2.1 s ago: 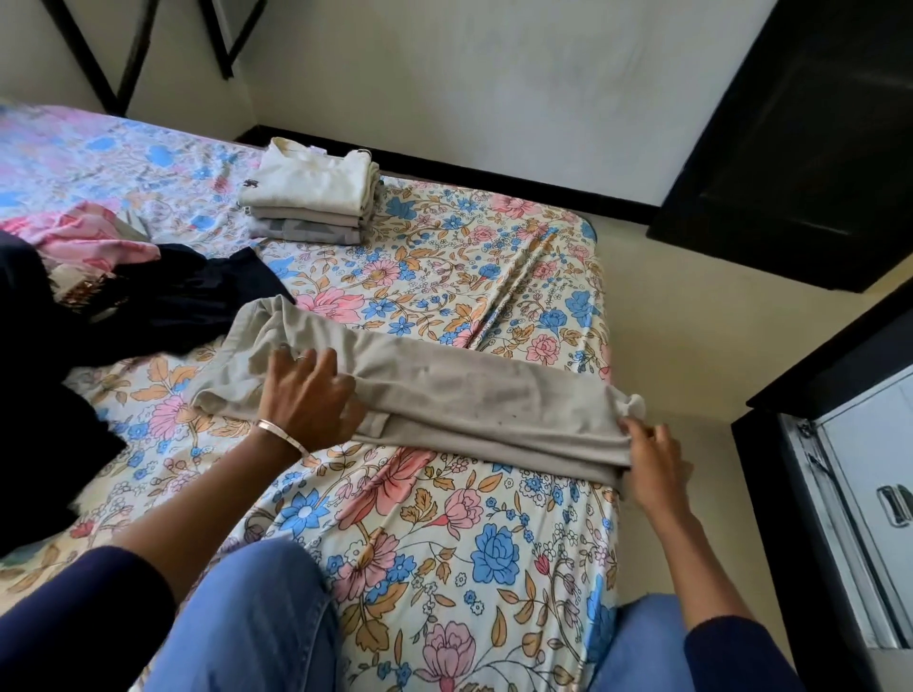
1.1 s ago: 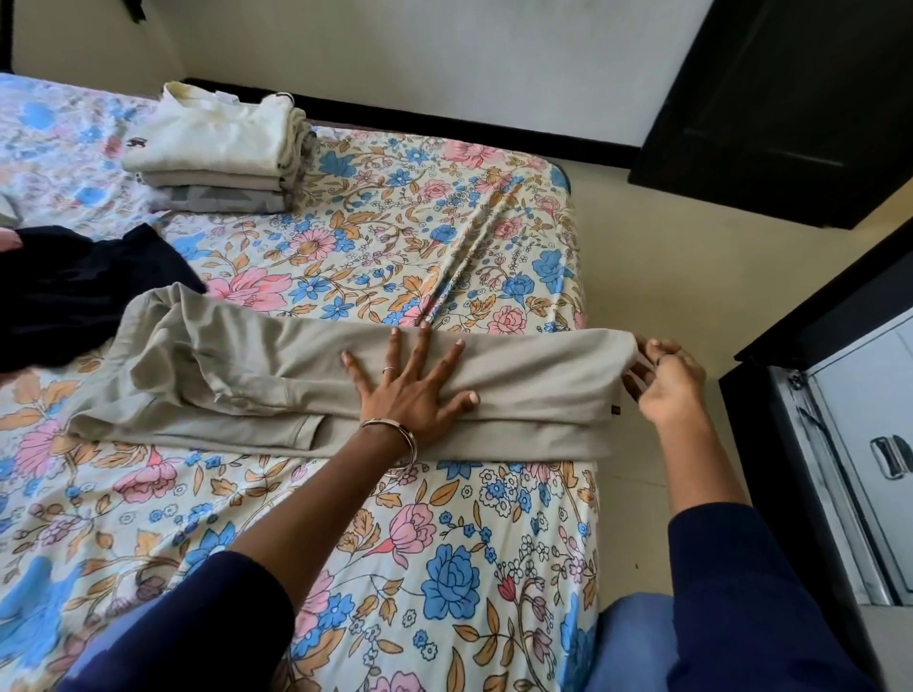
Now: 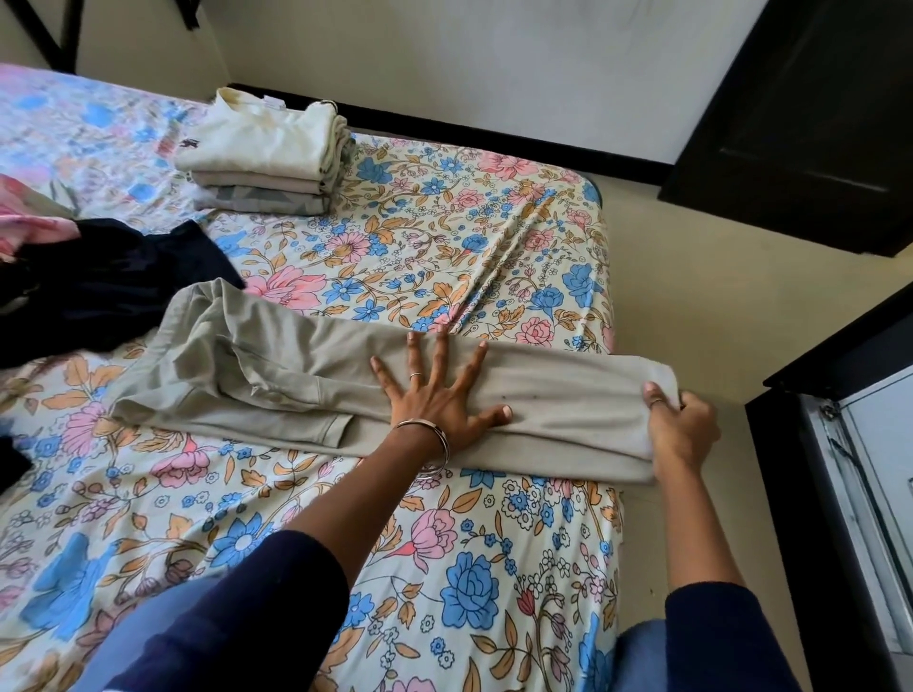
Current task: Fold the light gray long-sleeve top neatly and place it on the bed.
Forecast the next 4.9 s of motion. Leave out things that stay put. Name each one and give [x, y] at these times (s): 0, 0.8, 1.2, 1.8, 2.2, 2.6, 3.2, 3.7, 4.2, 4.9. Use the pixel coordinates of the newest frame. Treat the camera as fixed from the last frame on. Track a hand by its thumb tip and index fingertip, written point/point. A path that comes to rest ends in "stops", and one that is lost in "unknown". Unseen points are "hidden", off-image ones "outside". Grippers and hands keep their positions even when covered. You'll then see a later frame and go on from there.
light gray long-sleeve top: [385, 392] [377, 381] [368, 384] [386, 386] [400, 390] [369, 392] [387, 381] [390, 387] [381, 392] [400, 396]
left hand: [511, 404]/[481, 336] [471, 424]/[479, 373] [462, 422]/[481, 386] [444, 411]/[452, 390] [202, 348]/[181, 360] [165, 345]/[191, 341] [183, 281]/[191, 262] [187, 276]/[174, 256] [201, 279]/[221, 275] [166, 288]/[165, 283]
right hand: [652, 385]/[656, 411] [521, 407]/[517, 370] [564, 370]/[567, 361] [479, 378]/[491, 345] [287, 389]/[300, 334] [214, 369]/[230, 341] [242, 406]/[212, 382] [204, 414]/[206, 401] [208, 390]/[205, 372] [322, 360]/[365, 316]

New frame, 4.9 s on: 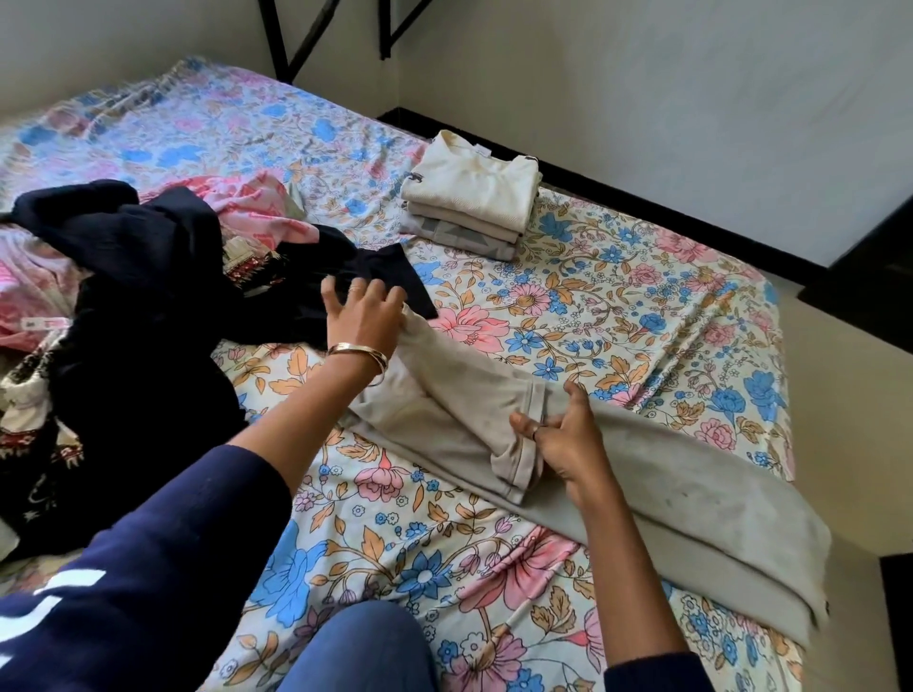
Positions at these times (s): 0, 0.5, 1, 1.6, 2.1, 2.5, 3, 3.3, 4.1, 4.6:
light gray long-sleeve top: [585, 471] [589, 460] [597, 463] [586, 459] [559, 453] [560, 450] [559, 452] [577, 459] [576, 459] [540, 443]
left hand: [391, 309]/[387, 302] [417, 315]/[402, 328] [422, 347]/[419, 330] [485, 379]/[488, 368] [521, 454]/[507, 385] [659, 531]/[677, 485] [690, 545]/[699, 520] [732, 509]/[726, 501] [733, 565]/[759, 534] [572, 393]/[577, 430]
right hand: [517, 414]/[559, 379] [475, 387]/[479, 364] [526, 359]/[529, 355] [495, 416]/[500, 386] [541, 496]/[558, 443] [784, 576]/[776, 578] [817, 553]/[826, 569] [877, 530]/outside [839, 548]/[843, 553] [589, 464]/[587, 421]

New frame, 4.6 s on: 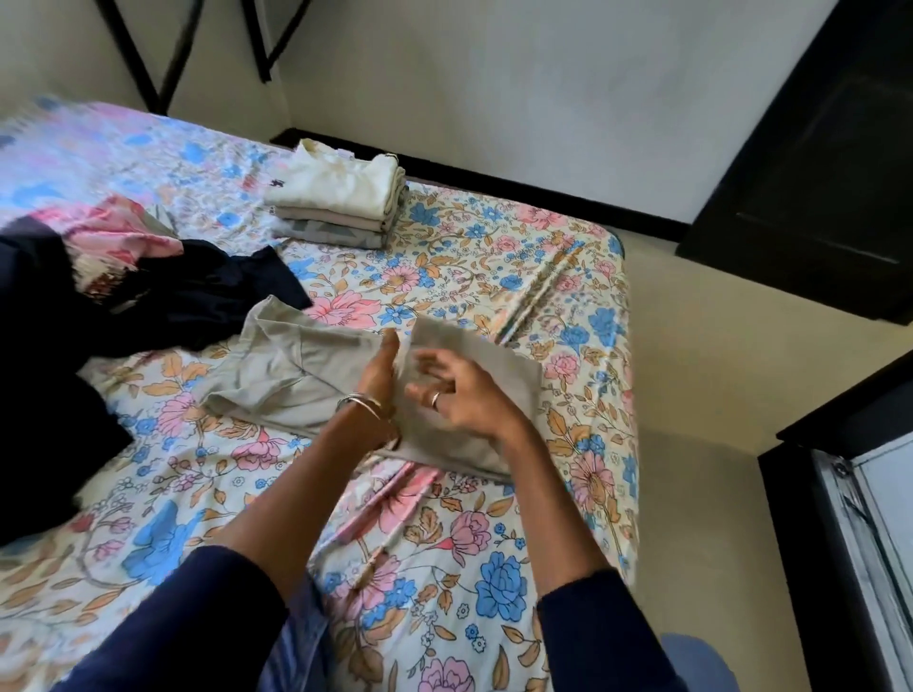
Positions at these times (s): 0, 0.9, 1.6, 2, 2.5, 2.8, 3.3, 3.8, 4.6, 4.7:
light gray long-sleeve top: [392, 388] [363, 388] [494, 417] [452, 424] [427, 419] [419, 421] [425, 425] [434, 425] [425, 479] [429, 480]
left hand: [414, 341]/[432, 375] [355, 387]/[328, 353] [536, 454]/[534, 424] [354, 340]/[406, 384] [387, 411]/[381, 386] [389, 408]/[388, 345] [421, 411]/[401, 362] [396, 414]/[381, 424] [364, 445]/[355, 450] [384, 462]/[359, 449]
right hand: [427, 394]/[427, 361] [485, 394]/[494, 412] [615, 359]/[618, 345] [395, 350]/[397, 342] [462, 432]/[470, 391] [438, 412]/[456, 371] [421, 445]/[454, 393] [381, 491]/[421, 427] [487, 461]/[484, 464] [487, 463]/[487, 469]

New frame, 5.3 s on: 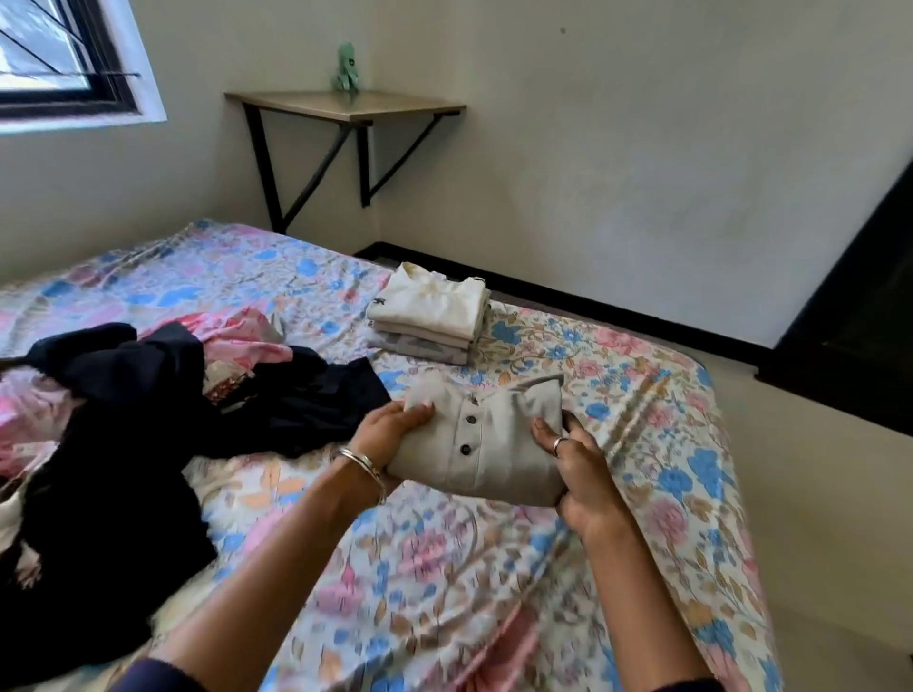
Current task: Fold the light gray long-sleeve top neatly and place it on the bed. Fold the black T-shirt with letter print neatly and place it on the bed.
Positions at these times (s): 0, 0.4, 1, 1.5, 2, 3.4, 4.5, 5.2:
light gray long-sleeve top: [482, 439] [434, 254] [429, 289] stops
black T-shirt with letter print: [302, 404] [302, 404] [302, 404] [302, 404] [302, 404] [294, 367] [408, 470] [501, 436]
left hand: [434, 410]/[436, 414] [397, 251]/[394, 248] [376, 301]/[374, 300] [209, 362]/[223, 358] outside [239, 261]/[255, 283] [354, 194]/[356, 211] outside/[49, 79]
right hand: [529, 422]/[530, 404] [453, 264]/[464, 252] [464, 308]/[478, 300] [345, 408]/[336, 408] [238, 484]/[222, 483] [280, 443]/[273, 402] [306, 558]/[369, 477] outside

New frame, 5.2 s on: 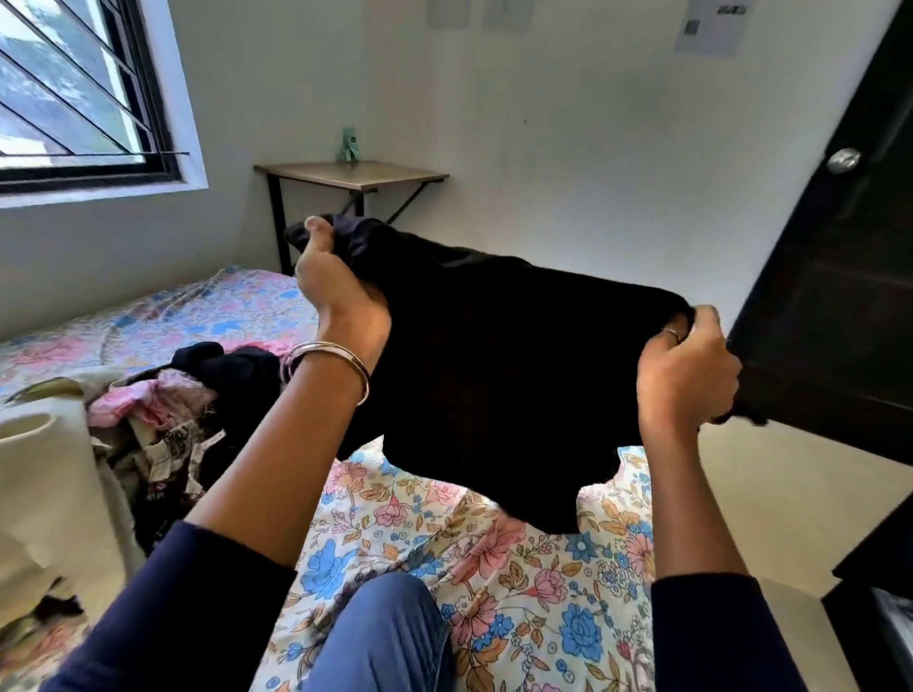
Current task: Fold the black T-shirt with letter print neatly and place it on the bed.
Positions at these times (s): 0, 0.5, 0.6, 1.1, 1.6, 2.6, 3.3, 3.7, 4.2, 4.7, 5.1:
black T-shirt with letter print: [506, 378] [502, 402] [498, 468] [508, 481] [515, 455] [500, 394] [510, 358] [492, 476] [487, 482] [486, 464] [485, 468]
left hand: [327, 219]/[356, 217] [433, 286]/[419, 263] [449, 352]/[447, 338] [510, 565]/[504, 527] [475, 431]/[477, 420] [393, 235]/[407, 243] [403, 349]/[404, 306] [356, 557]/[354, 548] [374, 544]/[355, 538] [372, 438]/[353, 445] [366, 499]/[349, 517]
right hand: [690, 328]/[694, 322] [589, 325]/[611, 278] [554, 378]/[566, 340] [523, 561]/[525, 534] [617, 498]/[624, 480] [701, 308]/[688, 307] [662, 401]/[670, 383] [643, 602]/[636, 572] [657, 564]/[656, 552] [631, 501]/[647, 500] [609, 532]/[609, 547]

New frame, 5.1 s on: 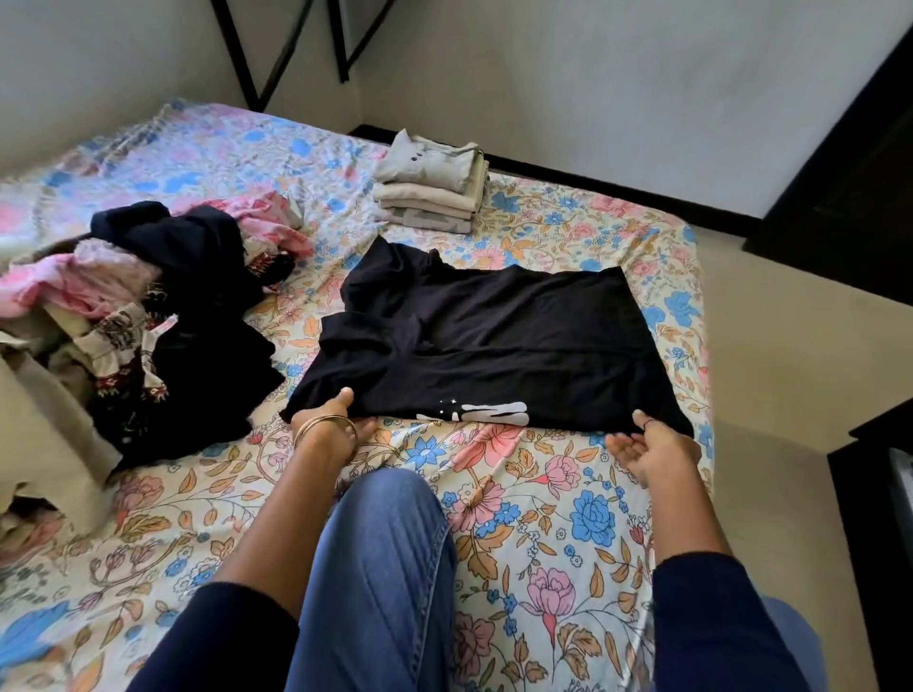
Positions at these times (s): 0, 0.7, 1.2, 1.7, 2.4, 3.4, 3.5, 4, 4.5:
black T-shirt with letter print: [492, 347] [489, 376] [507, 378] [492, 367] [506, 373] [511, 370] [511, 370] [497, 377] [499, 379]
left hand: [355, 386]/[340, 403] [310, 397]/[276, 401] [294, 414]/[281, 397] [313, 413]/[291, 395] [288, 410]/[289, 410] [312, 364]/[310, 355] [340, 321]/[326, 322] [336, 271]/[327, 273] [397, 270]/[407, 249]
right hand: [632, 415]/[630, 429] [651, 442]/[689, 431] [367, 356]/[377, 327] [363, 334]/[356, 315] [412, 362]/[420, 344] [457, 347]/[459, 334] [465, 330]/[467, 317] [466, 314]/[478, 298] [533, 293]/[527, 274]

